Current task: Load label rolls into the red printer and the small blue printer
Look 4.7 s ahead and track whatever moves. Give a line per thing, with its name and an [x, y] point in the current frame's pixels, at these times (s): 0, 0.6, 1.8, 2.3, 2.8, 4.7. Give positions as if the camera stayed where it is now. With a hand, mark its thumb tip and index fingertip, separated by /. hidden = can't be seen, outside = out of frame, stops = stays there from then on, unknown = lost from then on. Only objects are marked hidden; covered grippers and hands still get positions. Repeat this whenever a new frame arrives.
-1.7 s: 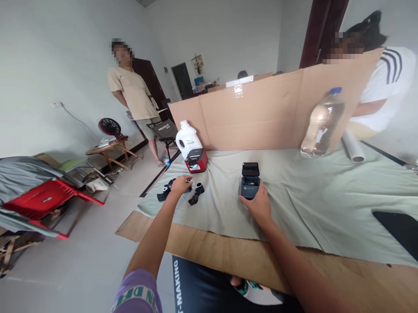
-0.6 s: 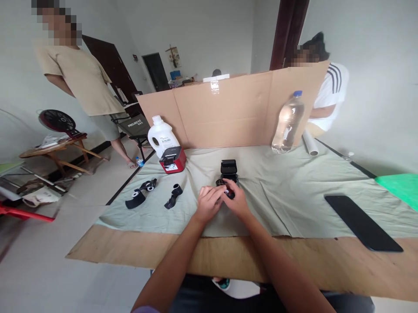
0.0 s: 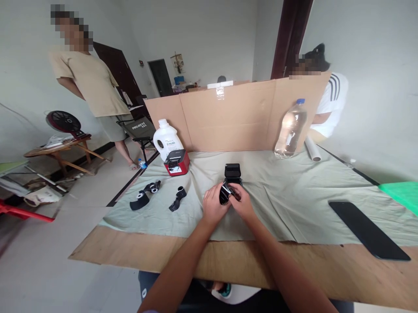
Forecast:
small blue printer: [233, 179] [233, 179] [233, 184] [234, 186] [233, 190] [285, 165]
black label roll with white core: [225, 191] [227, 187] [231, 184] [232, 185] hidden hidden
left hand: [228, 197]/[223, 183] [231, 197]/[224, 183] [231, 197]/[227, 190] [231, 198]/[228, 192] [230, 200]/[228, 192] [286, 176]/[281, 163]
right hand: [229, 196]/[228, 186] [233, 187]/[230, 183] [236, 183]/[235, 181] [236, 172]/[234, 165] [233, 184]/[233, 177] [296, 154]/[287, 160]

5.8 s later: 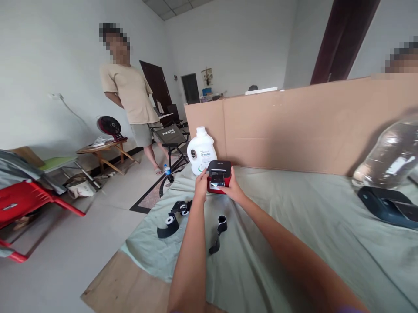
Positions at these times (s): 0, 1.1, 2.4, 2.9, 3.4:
red printer with black lid: [219, 177] [331, 242] [337, 251] [340, 253] [341, 258]
left hand: [208, 173]/[207, 167] [298, 239]/[298, 229] [291, 228]/[298, 232] [292, 229]/[301, 234] [291, 229]/[301, 233]
right hand: [219, 186]/[234, 163] [322, 260]/[341, 228] [325, 263]/[352, 228] [325, 261]/[349, 226] [369, 241]/[340, 215]

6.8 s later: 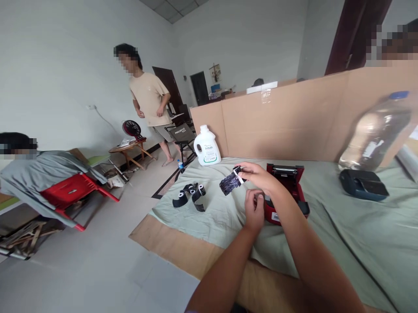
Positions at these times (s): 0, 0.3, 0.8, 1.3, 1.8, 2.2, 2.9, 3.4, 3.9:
thin black label roll: [235, 178] [257, 168] [278, 186] [280, 189] [274, 197] [284, 195] hidden hidden hidden
left hand: [260, 196]/[263, 194] [258, 194]/[261, 193] [261, 195]/[265, 196] [261, 196]/[265, 197] [278, 204]/[277, 192] [281, 208]/[283, 203] [282, 211]/[286, 207] [282, 211]/[287, 207] [268, 201]/[274, 195]
right hand: [239, 174]/[233, 168] [260, 173]/[255, 166] [286, 189]/[279, 188] [288, 192]/[280, 187] [277, 198]/[281, 206] [294, 164]/[292, 165] [301, 193]/[295, 182] [303, 194]/[296, 183] [301, 198]/[295, 183]

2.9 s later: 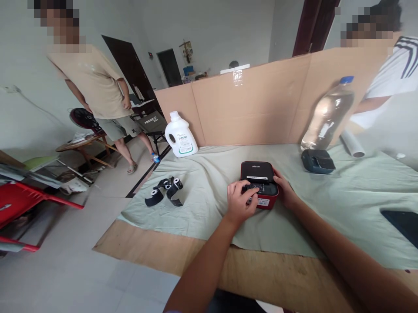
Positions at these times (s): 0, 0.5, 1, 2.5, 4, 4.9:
red printer with black lid: [259, 184] [259, 184] [259, 184] [257, 184] [258, 185] [187, 157]
left hand: [255, 193]/[259, 189] [255, 194]/[259, 189] [242, 186]/[248, 179] [245, 179]/[243, 162] [242, 183]/[246, 176] [178, 155]/[179, 154]
right hand: [271, 174]/[266, 165] [272, 175]/[267, 165] [271, 179]/[266, 165] [271, 177]/[268, 166] [262, 200]/[266, 181] [194, 164]/[195, 153]

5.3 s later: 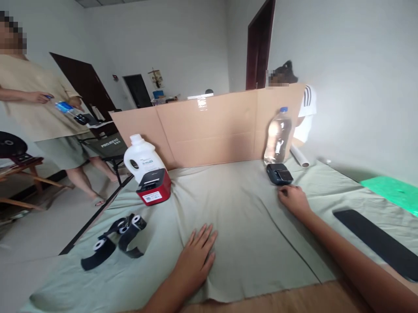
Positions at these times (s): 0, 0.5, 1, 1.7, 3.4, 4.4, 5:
small blue printer: [279, 174] [275, 170] [258, 183] [226, 205] [226, 201] stops
left hand: [211, 256]/[219, 235] [213, 264]/[220, 240] [218, 288]/[223, 259] [218, 206]/[219, 197] [215, 196]/[215, 187] [219, 202]/[221, 197] [223, 204]/[225, 199]
right hand: [277, 192]/[279, 190] [267, 178]/[283, 171] unknown

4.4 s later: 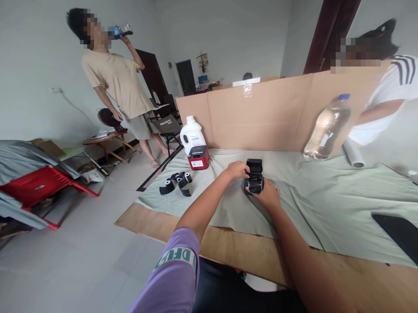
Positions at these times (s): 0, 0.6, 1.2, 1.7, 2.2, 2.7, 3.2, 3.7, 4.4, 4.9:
black label roll with white core: [255, 179] [254, 178] [253, 175] [223, 180] [197, 184] stops
black label roll with curled tail: [185, 181] [185, 181] [185, 181] [185, 181] [187, 176] [189, 169] [245, 173] [252, 177] stops
right hand: [248, 188]/[259, 181] [247, 188]/[259, 181] [247, 188]/[259, 180] [247, 187]/[259, 180] [247, 187]/[259, 180] [242, 183]/[255, 170] [246, 169]/[245, 168] [257, 173]/[253, 170] [257, 177]/[255, 173] [257, 174]/[256, 172]

